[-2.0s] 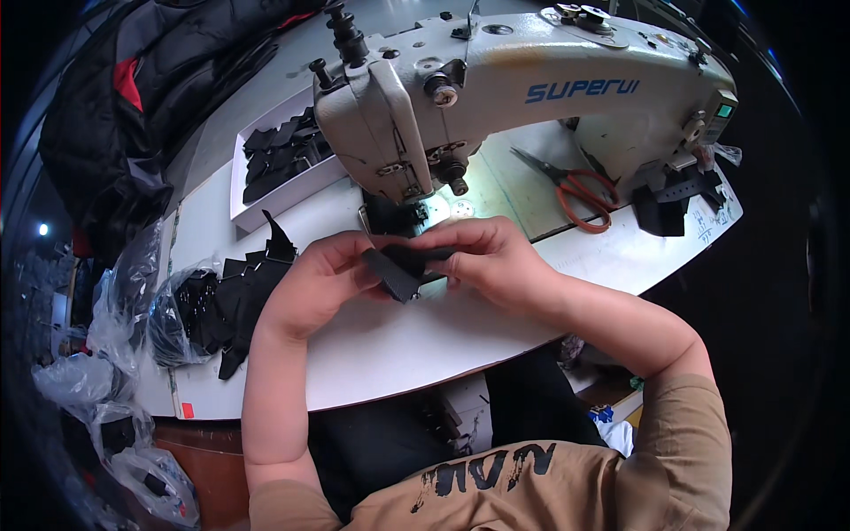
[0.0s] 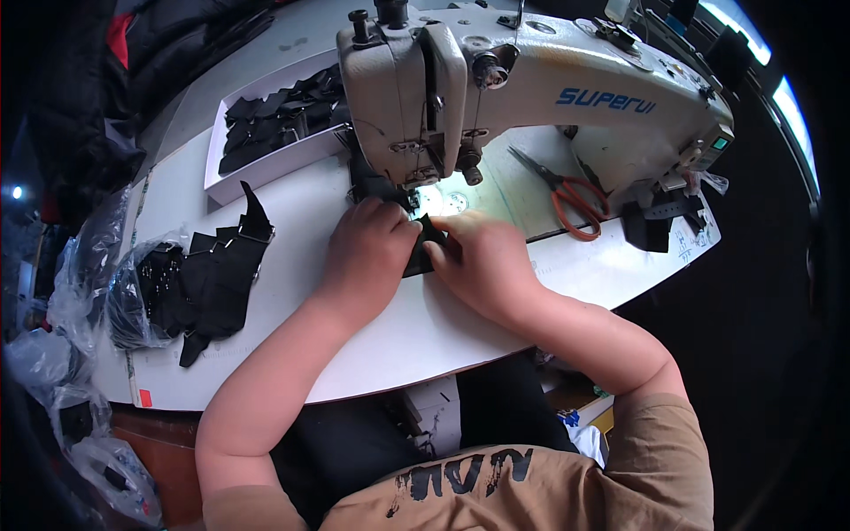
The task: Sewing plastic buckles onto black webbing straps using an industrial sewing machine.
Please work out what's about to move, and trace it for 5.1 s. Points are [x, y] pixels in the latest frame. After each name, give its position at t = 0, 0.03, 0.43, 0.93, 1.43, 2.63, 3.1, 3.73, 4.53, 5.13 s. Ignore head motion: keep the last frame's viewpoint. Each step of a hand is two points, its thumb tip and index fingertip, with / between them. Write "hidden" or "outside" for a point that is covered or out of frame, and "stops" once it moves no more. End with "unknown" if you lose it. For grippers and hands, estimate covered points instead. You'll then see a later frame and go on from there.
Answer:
black webbing strap with buckle: [422, 244] [424, 245] [426, 245] [422, 239] [418, 240] [411, 216] [389, 204] [380, 198] stops
black webbing strap with buckle: [250, 236] [250, 236] [250, 236] [250, 236] [250, 236] [250, 236] [250, 236] [265, 238] [307, 254] [382, 273]
left hand: [408, 243]/[408, 232] [409, 246]/[411, 234] [415, 257]/[418, 232] [410, 252]/[411, 230] [408, 248]/[413, 227] [393, 244]/[407, 223] [374, 231]/[392, 221] [264, 219]/[251, 211] [311, 251]/[298, 232] [376, 291]/[373, 275]
right hand: [435, 248]/[435, 225] [436, 249]/[436, 226] [445, 241]/[438, 227] [446, 247]/[439, 231] [441, 258]/[431, 235] [450, 252]/[432, 234] [459, 247]/[434, 222] [456, 243]/[431, 224] [447, 249]/[422, 237] [410, 262]/[415, 292]

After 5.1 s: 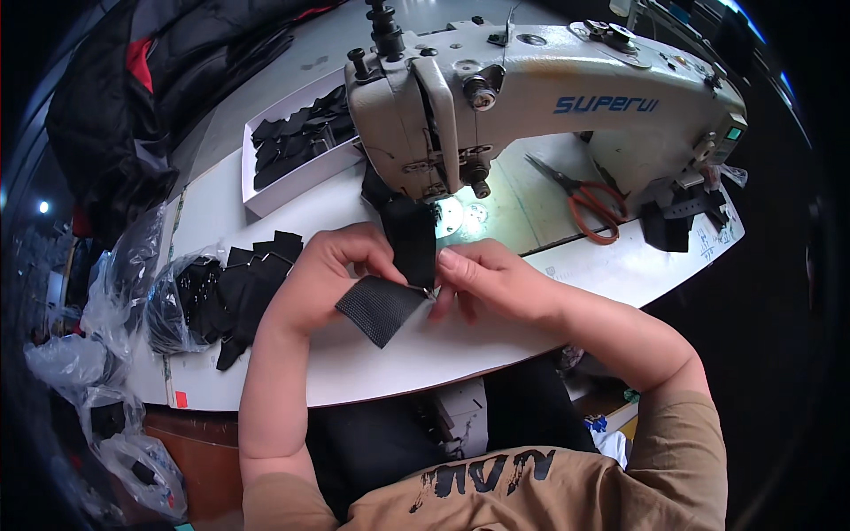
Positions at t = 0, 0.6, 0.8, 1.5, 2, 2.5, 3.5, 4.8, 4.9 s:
black webbing strap with buckle: [401, 281] [421, 261] [421, 263] [437, 257] [439, 258] [441, 256] [439, 257] [424, 218] [424, 217]
left hand: [397, 299]/[394, 284] [415, 281]/[386, 280] [414, 280]/[389, 276] [423, 237]/[420, 234] [425, 246]/[426, 239] [427, 255]/[429, 245] [431, 265]/[437, 239] [419, 248]/[432, 233] [420, 246]/[433, 232]
right hand: [427, 270]/[435, 299] [439, 248]/[441, 270] [439, 249]/[433, 247] [456, 249]/[471, 253] [460, 246]/[474, 251] [462, 248]/[474, 250] [459, 264]/[457, 248] [461, 267]/[446, 233] [461, 265]/[446, 231]

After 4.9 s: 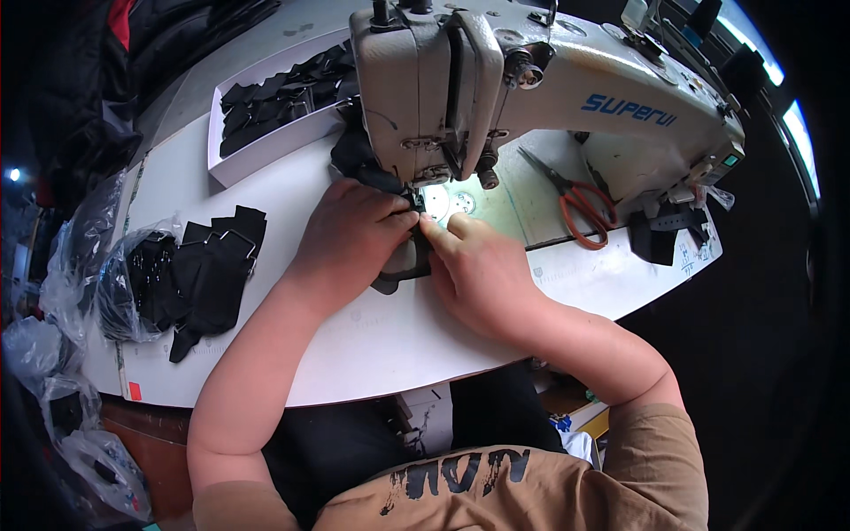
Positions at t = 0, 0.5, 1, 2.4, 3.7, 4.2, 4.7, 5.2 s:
black webbing strap with buckle: [406, 202] [381, 194] stops
black webbing strap with buckle: [238, 238] [238, 238] [244, 244] [274, 213] [412, 239] [400, 248] [398, 249] [418, 246]
left hand: [396, 233]/[412, 219] [372, 218]/[381, 205] [246, 232]/[231, 232] [262, 209]/[236, 185] [396, 259]/[388, 263] [379, 259]/[353, 260] [384, 241]/[376, 237] [407, 229]/[389, 234]
right hand: [441, 257]/[426, 218] [451, 244]/[429, 221] [448, 236]/[432, 225] [446, 243]/[428, 233] [411, 247]/[412, 268] [422, 242]/[426, 237] [424, 241]/[423, 235] [436, 241]/[442, 229]

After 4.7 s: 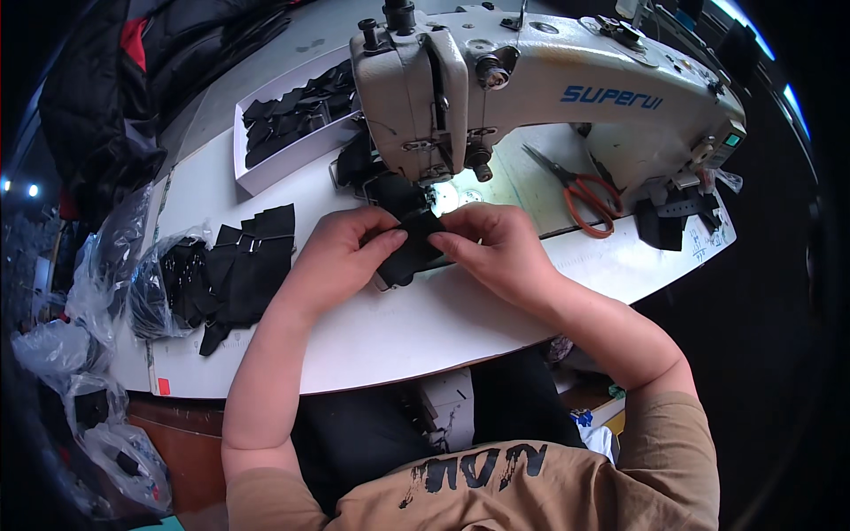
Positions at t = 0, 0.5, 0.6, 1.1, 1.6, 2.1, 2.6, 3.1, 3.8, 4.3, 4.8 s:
black webbing strap with buckle: [413, 244] [433, 242] [433, 242] [434, 241] [436, 243] [430, 244] [427, 229] [421, 207] [426, 216] [407, 195] [396, 195]
left hand: [400, 238]/[394, 235] [422, 227]/[406, 233] [420, 226]/[404, 232] [422, 242]/[418, 231] [426, 247]/[429, 227] [418, 245]/[426, 225] [411, 234]/[422, 213] [411, 227]/[420, 212] [411, 247]/[427, 228] [413, 239]/[417, 224] [273, 227]/[256, 232]
right hand: [436, 236]/[437, 231] [449, 237]/[455, 225] [451, 237]/[455, 225] [450, 235]/[458, 229] [448, 239]/[449, 223] [449, 251]/[445, 232] [448, 255]/[441, 234] [450, 254]/[440, 225] [465, 254]/[441, 229] [473, 243]/[448, 219] [473, 233]/[447, 221]

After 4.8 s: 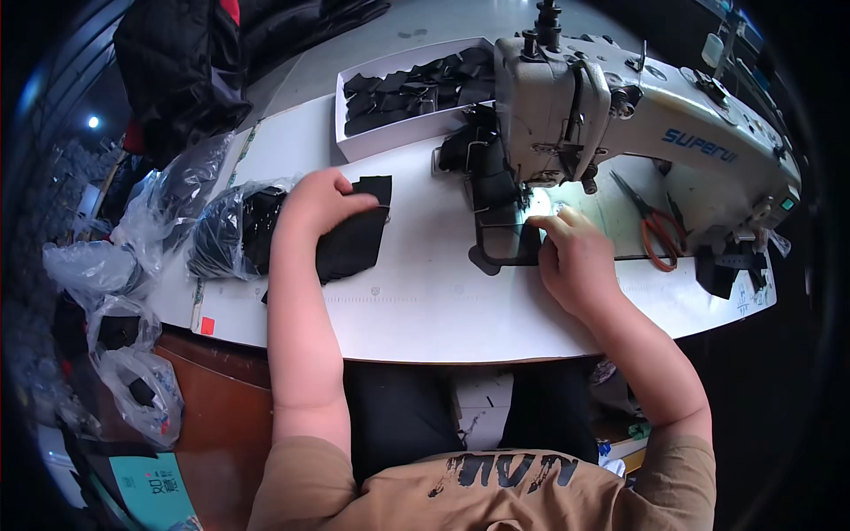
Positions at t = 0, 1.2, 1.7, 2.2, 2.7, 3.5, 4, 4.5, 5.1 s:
black webbing strap with buckle: [369, 212] [508, 237] [505, 253] [507, 241] [519, 244] [521, 243] [523, 241] [519, 233] [516, 206]
left hand: [362, 196]/[343, 198] [499, 244]/[490, 243] [497, 252]/[469, 249] [502, 231]/[486, 224] [515, 231]/[510, 219] [509, 246]/[519, 223] [509, 246]/[516, 224] [496, 237]/[515, 218] [495, 231]/[511, 215]
right hand: [555, 242]/[534, 226] [510, 246]/[507, 257] [522, 240]/[512, 229] [524, 242]/[527, 235] [533, 241]/[538, 237] [537, 250]/[533, 229] [540, 257]/[534, 243] [534, 265]/[528, 234] [541, 259]/[528, 221]

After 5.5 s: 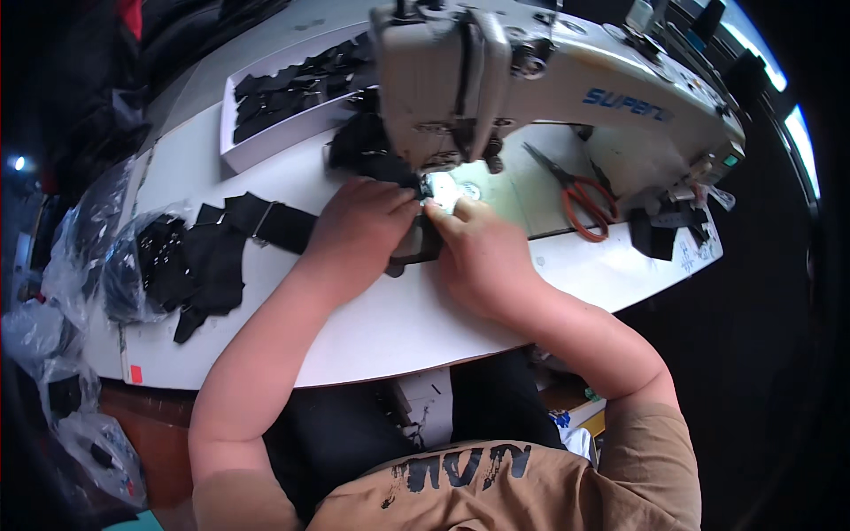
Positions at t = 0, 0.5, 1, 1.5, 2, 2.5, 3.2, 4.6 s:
black webbing strap with buckle: [268, 222] [289, 224] [334, 215] [441, 221] [436, 234] [422, 247] [423, 232] [427, 234]
left hand: [396, 226]/[411, 209] [273, 206]/[267, 194] [310, 198]/[301, 187] [405, 266]/[413, 255] [418, 246]/[409, 197] [388, 244]/[385, 221] [409, 245]/[393, 238] [412, 223]/[405, 215]
right hand: [456, 241]/[432, 206] [470, 226]/[447, 216] [449, 233]/[433, 222] [429, 230]/[423, 245] [422, 268]/[403, 216] [426, 248]/[425, 208] [422, 236]/[438, 240] [443, 229]/[457, 231]

